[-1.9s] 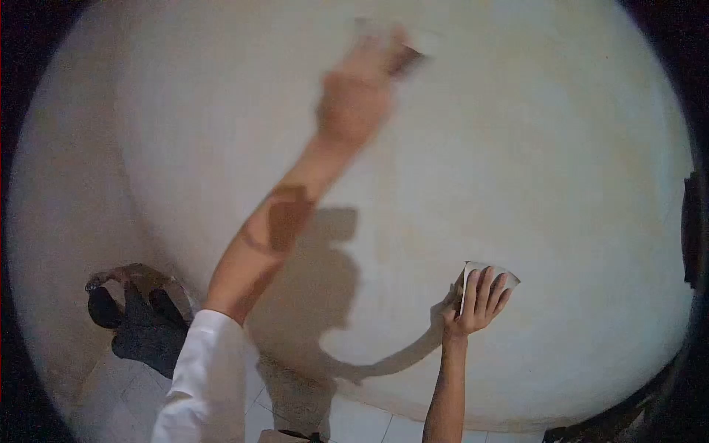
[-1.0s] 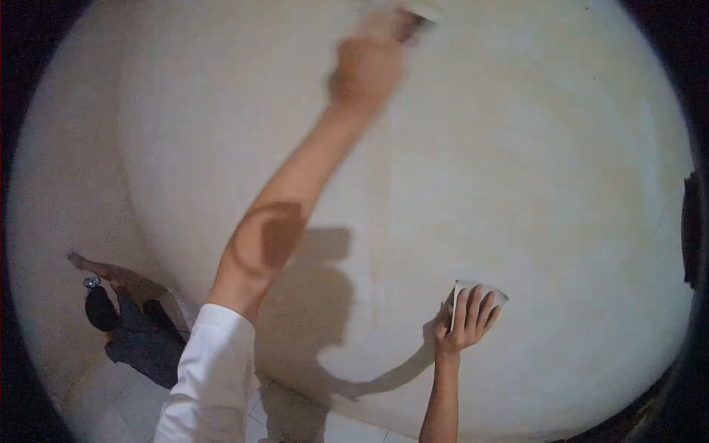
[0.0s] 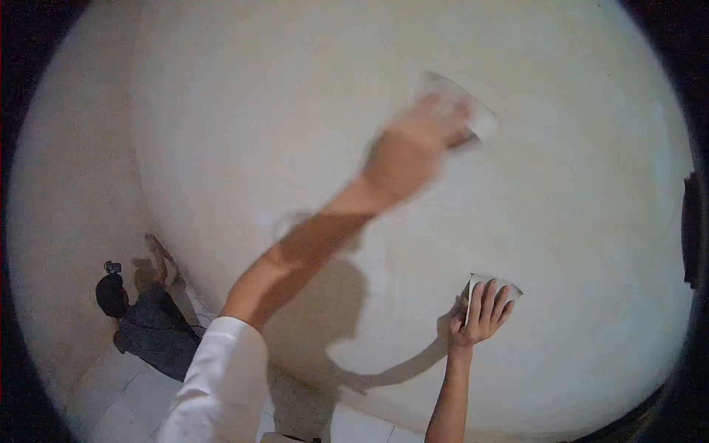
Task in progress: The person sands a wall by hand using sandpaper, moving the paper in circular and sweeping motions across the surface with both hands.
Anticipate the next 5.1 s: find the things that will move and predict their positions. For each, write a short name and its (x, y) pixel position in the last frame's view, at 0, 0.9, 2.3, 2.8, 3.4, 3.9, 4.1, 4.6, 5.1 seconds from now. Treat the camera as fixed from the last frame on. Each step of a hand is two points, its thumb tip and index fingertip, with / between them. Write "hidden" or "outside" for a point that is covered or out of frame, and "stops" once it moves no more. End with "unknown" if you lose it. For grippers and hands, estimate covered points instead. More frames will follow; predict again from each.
folded white-backed sandpaper: (456, 111) (502, 108) (294, 120) (319, 121) (504, 169) (256, 118) (408, 115) (315, 130) (438, 219)
left hand: (424, 125)/(450, 97) (488, 122)/(511, 97) (303, 134)/(295, 112) (310, 138)/(321, 116) (491, 198)/(516, 169) (268, 119)/(261, 105) (405, 141)/(411, 115) (315, 150)/(321, 129) (414, 237)/(443, 217)

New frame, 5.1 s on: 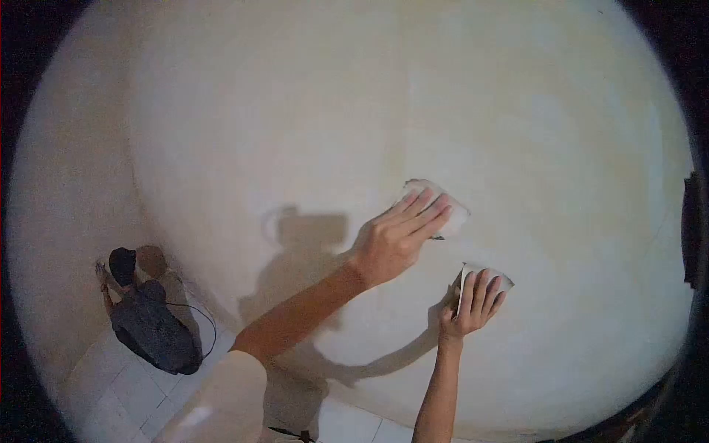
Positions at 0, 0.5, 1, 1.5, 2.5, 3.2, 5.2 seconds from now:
folded white-backed sandpaper: (434, 208) (252, 137) (412, 170) (349, 120) (391, 165) (244, 172) (418, 261)
left hand: (411, 225)/(440, 206) (266, 135)/(260, 127) (395, 187)/(414, 164) (358, 142)/(360, 115) (390, 191)/(404, 164) (252, 172)/(244, 161) (402, 273)/(423, 256)

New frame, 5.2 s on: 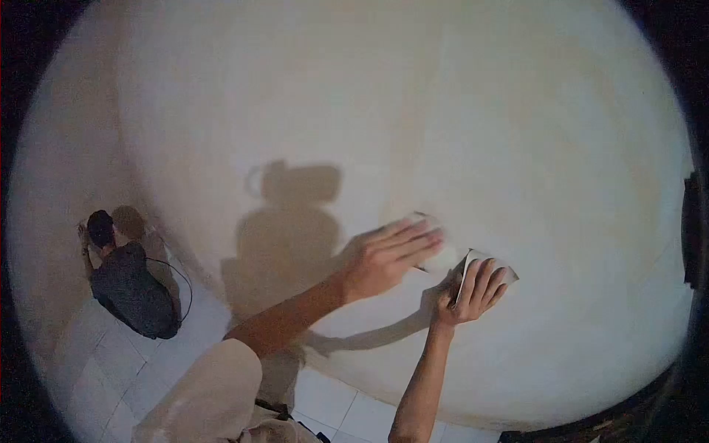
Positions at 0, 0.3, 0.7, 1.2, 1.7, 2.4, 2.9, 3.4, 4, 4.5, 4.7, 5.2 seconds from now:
folded white-backed sandpaper: (423, 241) (257, 162) (380, 214) (242, 173) (409, 231) (297, 177) (311, 202) (411, 242) (237, 115) (534, 209) (444, 102) outside
left hand: (404, 252)/(430, 237) (266, 174)/(265, 156) (378, 231)/(394, 209) (251, 179)/(246, 162) (395, 246)/(415, 228) (303, 182)/(298, 165) (309, 220)/(322, 209) (397, 261)/(425, 242) (241, 123)/(242, 113) (519, 238)/(551, 216) (435, 128)/(457, 106) outside

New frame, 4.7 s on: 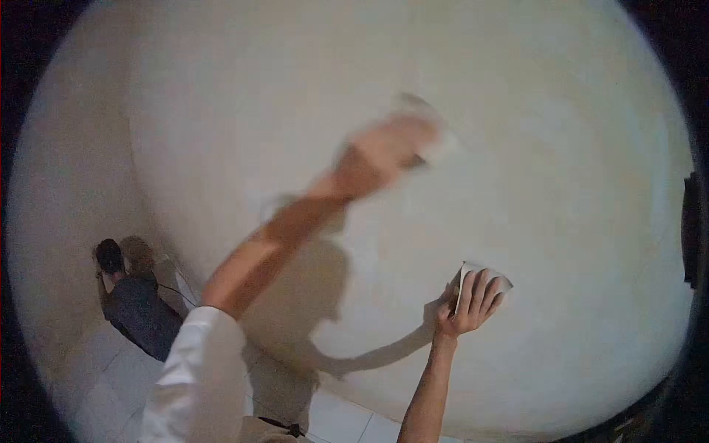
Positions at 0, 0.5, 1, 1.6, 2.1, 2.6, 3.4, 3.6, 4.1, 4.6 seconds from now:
folded white-backed sandpaper: (423, 131) (366, 8) (383, 2) (459, 13) outside (484, 15) outside (530, 80) (238, 58) (334, 70)
left hand: (417, 155)/(434, 133) (373, 24)/(380, 7) (371, 18)/(389, 4) (453, 33)/(472, 14) outside (487, 36)/(501, 16) (425, 16)/outside (527, 102)/(536, 80) (242, 63)/(244, 53) (321, 87)/(336, 69)

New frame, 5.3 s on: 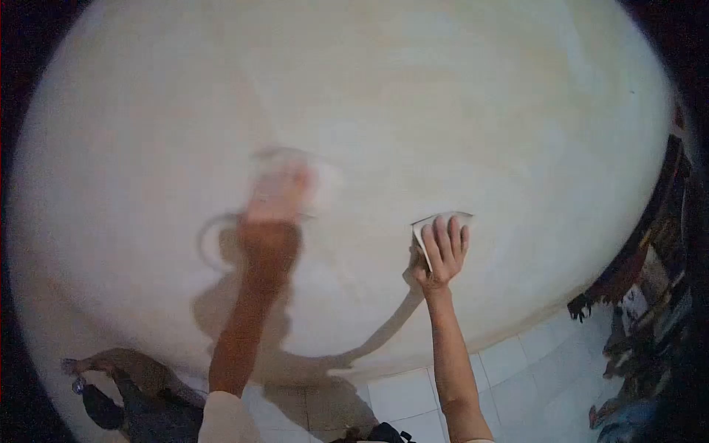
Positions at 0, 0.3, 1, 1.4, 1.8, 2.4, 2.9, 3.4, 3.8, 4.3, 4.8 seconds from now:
folded white-backed sandpaper: (297, 183) (247, 171) (223, 179) (162, 228) (189, 246) (174, 291) (316, 260) (224, 256) (348, 226) (225, 276) (342, 314)
folded white-backed sandpaper: (441, 235) (441, 231) (440, 233) (443, 235) (448, 228) (448, 234) (441, 236) (444, 236) (443, 236) (441, 240) (332, 260)
left hand: (272, 202)/(272, 175) (235, 200)/(249, 169) (229, 203)/(225, 178) (171, 240)/(168, 221) (194, 251)/(181, 234) (183, 290)/(178, 278) (306, 279)/(314, 257) (240, 264)/(221, 247) (335, 251)/(349, 224) (234, 285)/(219, 269) (335, 332)/(342, 316)
right hand: (424, 251)/(427, 227) (424, 248)/(423, 222) (421, 247)/(425, 224) (428, 252)/(426, 226) (428, 250)/(430, 220) (430, 257)/(437, 224) (421, 263)/(431, 226) (420, 263)/(433, 227) (421, 258)/(433, 227) (421, 258)/(428, 228) (336, 276)/(327, 256)

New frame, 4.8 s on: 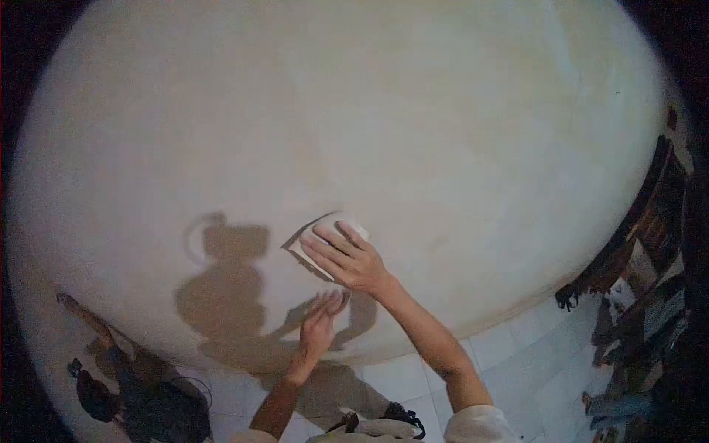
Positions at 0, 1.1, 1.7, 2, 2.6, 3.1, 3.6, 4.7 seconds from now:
folded white-backed sandpaper: (335, 300) (310, 228) (302, 209) (299, 208) (303, 207) (300, 208) (305, 213) hidden
folded white-backed sandpaper: (326, 243) (539, 149) (525, 132) (526, 120) (487, 125) (488, 119) (519, 64) outside
left hand: (328, 318)/(335, 302) (324, 244)/(312, 216) (314, 220)/(310, 198) (306, 216)/(307, 193) (313, 213)/(315, 194) (310, 216)/(313, 197) (313, 216)/(309, 201) unknown
right hand: (330, 259)/(320, 238) (513, 163)/(528, 138) (506, 153)/(512, 124) (508, 147)/(512, 111) (483, 145)/(491, 113) (497, 133)/(493, 105) (494, 91)/(504, 57) (437, 12)/outside

